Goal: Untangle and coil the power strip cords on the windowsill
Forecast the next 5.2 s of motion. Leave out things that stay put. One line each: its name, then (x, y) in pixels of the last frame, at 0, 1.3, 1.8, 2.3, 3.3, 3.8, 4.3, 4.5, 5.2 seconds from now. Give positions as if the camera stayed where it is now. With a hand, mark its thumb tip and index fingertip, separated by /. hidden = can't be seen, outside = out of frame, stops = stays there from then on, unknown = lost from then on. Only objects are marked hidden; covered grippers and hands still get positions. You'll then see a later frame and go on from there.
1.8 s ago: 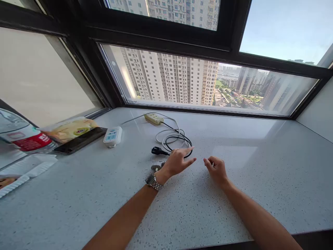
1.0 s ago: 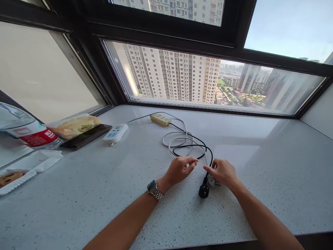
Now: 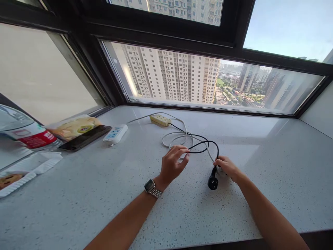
yellow power strip with black cord: (160, 121) (162, 121) (162, 122) (163, 121) (160, 124) (164, 128) (170, 132) stops
white power strip with grey cord: (116, 134) (116, 135) (116, 135) (115, 134) (125, 127) (116, 133) (113, 134) stops
left hand: (187, 153)/(189, 153) (191, 160)/(195, 149) (191, 159)/(191, 158) (183, 144)/(181, 145) (103, 102)/(107, 112) (74, 130)/(82, 135) (104, 145)/(96, 153) (143, 166)/(141, 158) (172, 154)/(172, 150)
right hand: (215, 162)/(217, 166) (237, 147)/(234, 147) (239, 148)/(237, 153) (236, 147)/(233, 149) (241, 149)/(240, 150) unknown

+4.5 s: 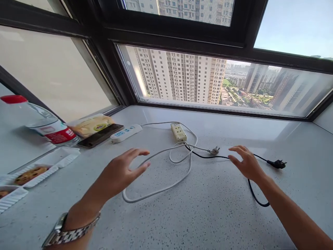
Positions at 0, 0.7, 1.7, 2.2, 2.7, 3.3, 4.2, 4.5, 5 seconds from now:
yellow power strip with black cord: (178, 133) (180, 133) (188, 134) (223, 147) (256, 143) (227, 149) (227, 149) (229, 147) (232, 146)
white power strip with grey cord: (126, 133) (126, 133) (129, 134) (134, 131) (124, 136) stops
left hand: (153, 165)/(151, 157) (180, 155)/(180, 151) (187, 165)/(192, 157) (167, 133)/(166, 135) (195, 144)/(194, 139) (190, 150)/(181, 160) (200, 153)/(201, 160) (160, 137)/(161, 145) (197, 155)/(197, 162)
right hand: (234, 154)/(232, 149) (206, 160)/(205, 161) (222, 147)/(221, 154) (274, 135)/(282, 144) (280, 113)/(277, 125) (226, 162)/(239, 172) (207, 179)/(203, 179) (225, 157)/(228, 168) (227, 153)/(222, 169)

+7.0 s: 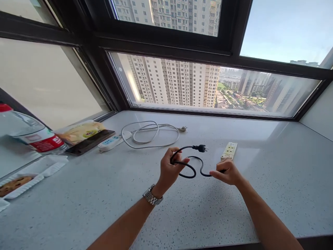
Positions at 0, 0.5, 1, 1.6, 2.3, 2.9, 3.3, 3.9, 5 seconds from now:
yellow power strip with black cord: (229, 152) (228, 153) (216, 147) (208, 146) (227, 156) (227, 173) (233, 172) (238, 169) (277, 160)
left hand: (189, 158)/(181, 156) (211, 171)/(208, 166) (191, 155)/(187, 151) (192, 160)/(189, 163) (194, 164)/(196, 158) (192, 161)/(197, 158) (197, 169)/(203, 158) (189, 159)/(193, 159) (177, 150)/(175, 143)
right hand: (209, 173)/(226, 176) (220, 161)/(212, 167) (212, 157)/(214, 158) (211, 153)/(211, 144) (208, 153)/(207, 154) (187, 179)/(191, 161) (195, 173)/(195, 159) (198, 182)/(195, 164) (212, 159)/(212, 152)

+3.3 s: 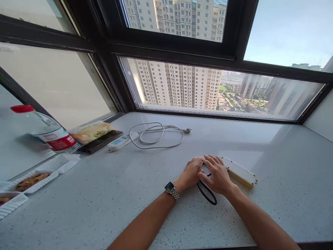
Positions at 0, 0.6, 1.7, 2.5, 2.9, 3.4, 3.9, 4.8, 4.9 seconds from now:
yellow power strip with black cord: (239, 173) (243, 170) (283, 163) stops
white power strip with grey cord: (122, 142) (122, 142) (123, 141) (126, 139) (130, 138) (132, 138) (133, 138) (161, 139) (178, 139)
left hand: (201, 170)/(207, 159) (194, 160)/(198, 160) (182, 151)/(180, 144) (159, 145)/(159, 148) (198, 152)/(191, 156) (157, 138)/(161, 145) (176, 143)/(178, 151) (117, 126)/(120, 140) (106, 127)/(109, 145)
right hand: (200, 174)/(200, 160) (202, 184)/(200, 166) (216, 160)/(217, 154) (216, 159)/(216, 155) (193, 188)/(195, 166) (227, 148)/(226, 156) (229, 153)/(227, 152) (216, 160)/(229, 165) (219, 157)/(233, 164)

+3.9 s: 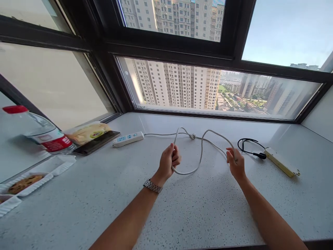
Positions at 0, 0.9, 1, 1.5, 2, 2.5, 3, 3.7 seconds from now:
white power strip with grey cord: (129, 139) (158, 140) (175, 139) (201, 131) (205, 131) (222, 146) (232, 155) (218, 169)
left hand: (174, 143)/(176, 151) (113, 126)/(116, 141) (102, 127)/(105, 146) (202, 165)/(201, 171) (205, 156)/(201, 166) (111, 132)/(116, 151) (209, 180)/(192, 182) (194, 156)/(189, 169)
right hand: (227, 153)/(225, 152) (214, 160)/(228, 165) (218, 157)/(231, 163) (221, 156)/(211, 158) (214, 169)/(207, 150) (208, 159)/(217, 166) (219, 152)/(213, 160) (211, 165)/(209, 183)

